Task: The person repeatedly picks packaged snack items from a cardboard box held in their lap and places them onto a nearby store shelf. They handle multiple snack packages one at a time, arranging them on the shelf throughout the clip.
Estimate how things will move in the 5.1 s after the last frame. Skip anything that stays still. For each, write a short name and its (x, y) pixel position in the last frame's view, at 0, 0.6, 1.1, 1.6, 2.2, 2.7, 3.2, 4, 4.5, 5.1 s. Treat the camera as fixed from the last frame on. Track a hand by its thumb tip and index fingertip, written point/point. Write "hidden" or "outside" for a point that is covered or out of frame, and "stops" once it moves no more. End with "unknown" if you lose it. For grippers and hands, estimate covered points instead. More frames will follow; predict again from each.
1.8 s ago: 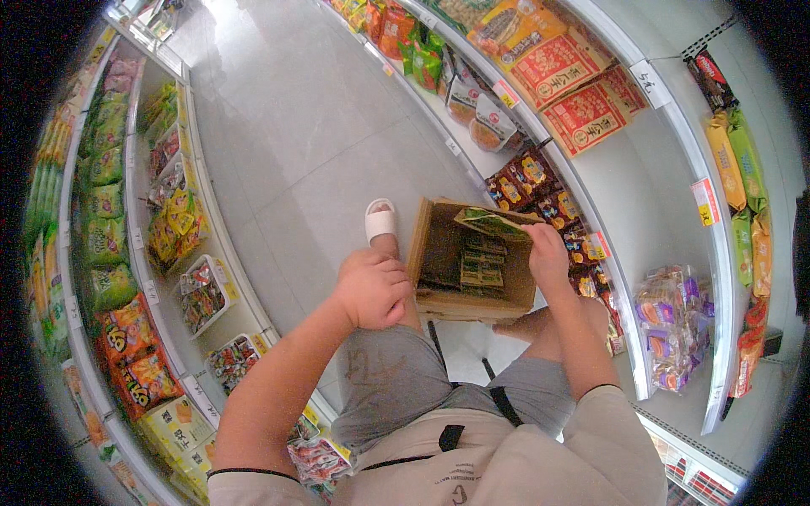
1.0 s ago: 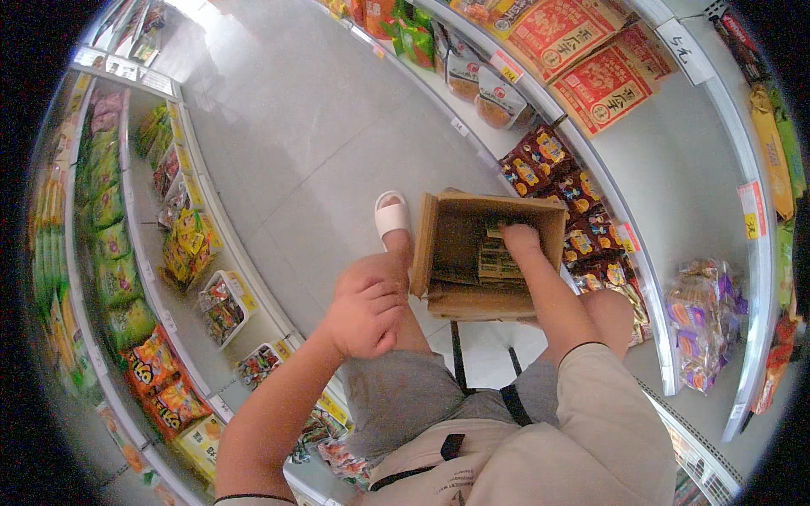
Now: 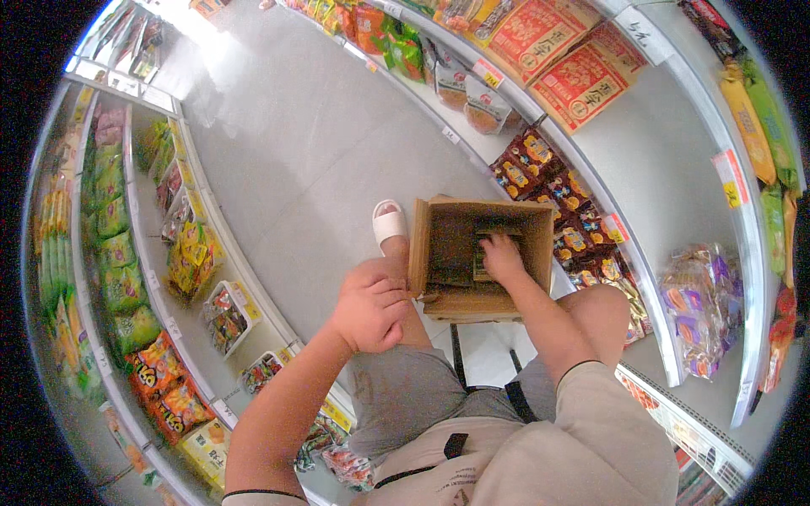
green snack packet: (451, 276) (444, 280) (444, 284) (459, 280) (500, 271) (494, 279) (493, 264) (487, 239) (482, 234) (486, 241)
right hand: (487, 259)/(485, 241) (449, 288)/(455, 279) (460, 283)/(461, 283) (489, 272)/(478, 269) (546, 267)/(535, 256) (530, 279)/(524, 277) (537, 247)/(532, 240) (515, 244)/(508, 237) (499, 231)/(502, 233) (503, 250)/(493, 234)

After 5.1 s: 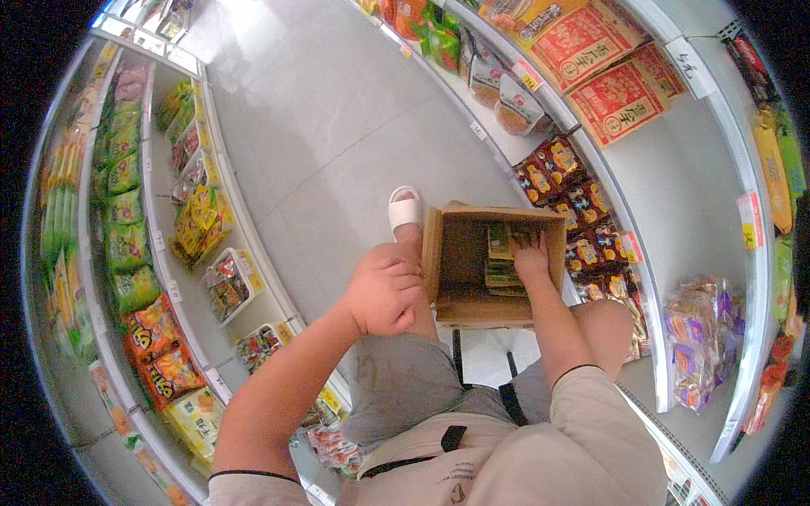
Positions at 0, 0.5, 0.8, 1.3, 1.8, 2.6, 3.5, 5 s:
green snack packet: (505, 240) (510, 247) (482, 237) (474, 239) (469, 241) hidden hidden hidden
red and tan seed packet: (616, 102) (616, 102) (616, 102) (616, 102) (616, 102) (616, 102) (621, 102) (530, 238)
left hand: (410, 308)/(417, 294) (418, 299)/(416, 290) (424, 300)/(419, 293) (418, 305)/(416, 296) (406, 315)/(416, 298) (410, 301)/(418, 289) (399, 296)/(405, 284) (394, 303)/(396, 290)
right hand: (520, 251)/(511, 234) (540, 261)/(531, 247) (521, 273)/(513, 251) (498, 256)/(484, 239) (476, 235)/(477, 224) (504, 253)/(506, 238) (628, 123)/(635, 132) (536, 230)/(536, 207)

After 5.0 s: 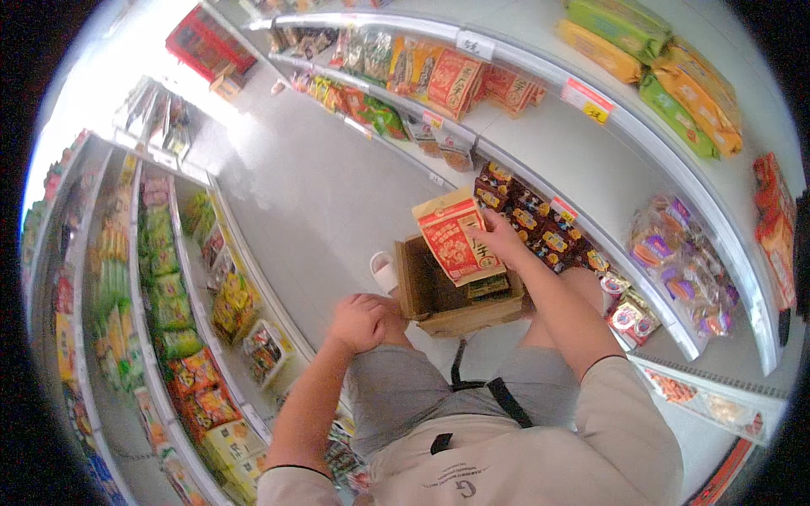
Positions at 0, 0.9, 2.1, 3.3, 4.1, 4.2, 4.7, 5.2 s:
red and tan seed packet: (458, 237) (441, 273) (443, 270) stops
red and tan seed packet: (508, 90) (508, 90) (508, 90) (509, 89) (514, 178) (491, 216) (448, 251) (425, 278)
right hand: (465, 230)/(465, 215) (442, 270)/(449, 268) (458, 266)/(459, 257) (526, 90)/(534, 94) (539, 185)/(539, 174) (519, 214)/(518, 207) (462, 249)/(469, 231) (440, 286)/(450, 285)

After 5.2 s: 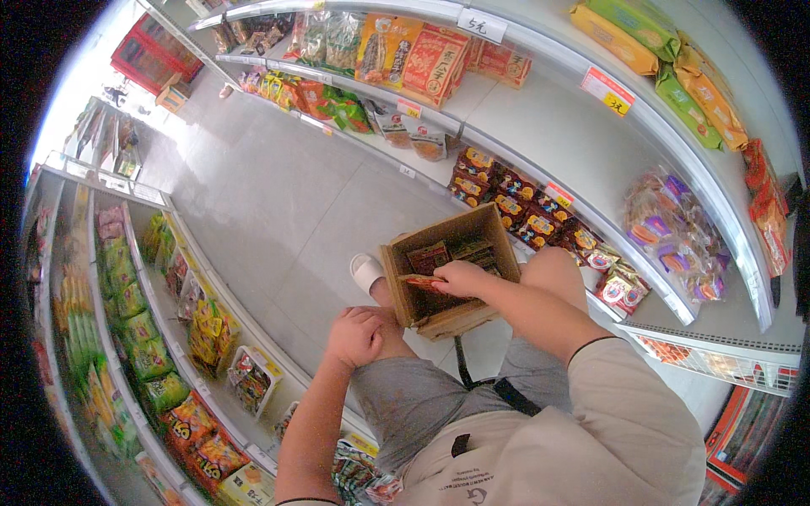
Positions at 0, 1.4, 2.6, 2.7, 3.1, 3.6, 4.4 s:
red and tan seed packet: (423, 282) (431, 281) (436, 293) (431, 295) (434, 283) (431, 275) (429, 275)
right hand: (433, 286)/(442, 284) (449, 275)/(445, 271) (451, 292)/(452, 293) (445, 294)/(446, 296) (444, 283)/(449, 281) (445, 285)/(446, 283) (447, 170)/(446, 170)

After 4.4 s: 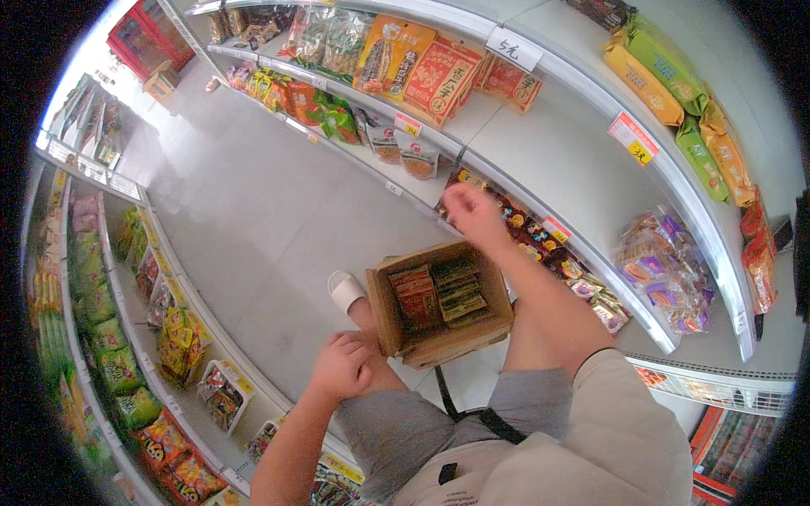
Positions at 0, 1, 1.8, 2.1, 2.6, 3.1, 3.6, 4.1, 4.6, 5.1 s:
red and tan seed packet: (510, 83) (511, 105) (437, 289) (422, 303) (411, 303) (416, 303) (412, 302) (414, 310) (412, 302) (415, 300)
left hand: (367, 366)/(370, 352) (368, 361)/(370, 349) (367, 361)/(367, 353) (370, 356)/(370, 348) (364, 365)/(364, 355) (367, 363)/(370, 350) (361, 372)/(364, 359) (361, 381)/(361, 364) (360, 374)/(361, 361) (361, 373)/(363, 360)
right hand: (445, 197)/(444, 196) (533, 90)/(535, 92) (451, 272)/(451, 265) (431, 292)/(432, 287) (421, 287)/(420, 279) (438, 321)/(431, 318) (415, 304)/(413, 291) (425, 306)/(417, 290) (410, 301)/(407, 298) (420, 314)/(417, 310)

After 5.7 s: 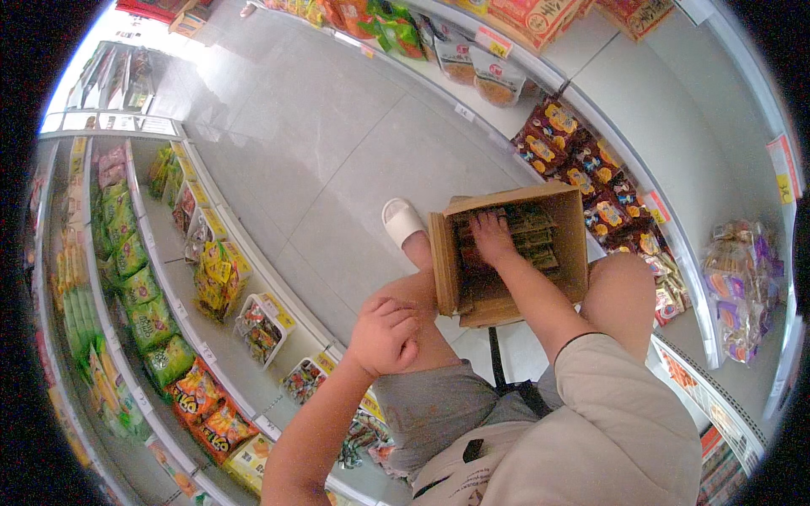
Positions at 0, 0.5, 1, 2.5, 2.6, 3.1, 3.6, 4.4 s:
red and tan seed packet: (473, 247) (473, 247) (476, 249) (481, 266) (482, 269) (482, 248) (483, 240) (483, 240)
left hand: (411, 338)/(415, 325) (410, 338)/(413, 324) (407, 341)/(412, 326) (399, 357)/(405, 336) (399, 356)/(405, 335) (410, 350)/(414, 330) (427, 325)/(429, 315) (424, 327)/(432, 312)
right hand: (478, 236)/(472, 219) (480, 241)/(477, 236) (481, 233)/(481, 231) (474, 295)/(477, 293) (475, 295)/(478, 293) (472, 279)/(478, 277) (465, 268)/(469, 255) (642, 33)/(657, 43)

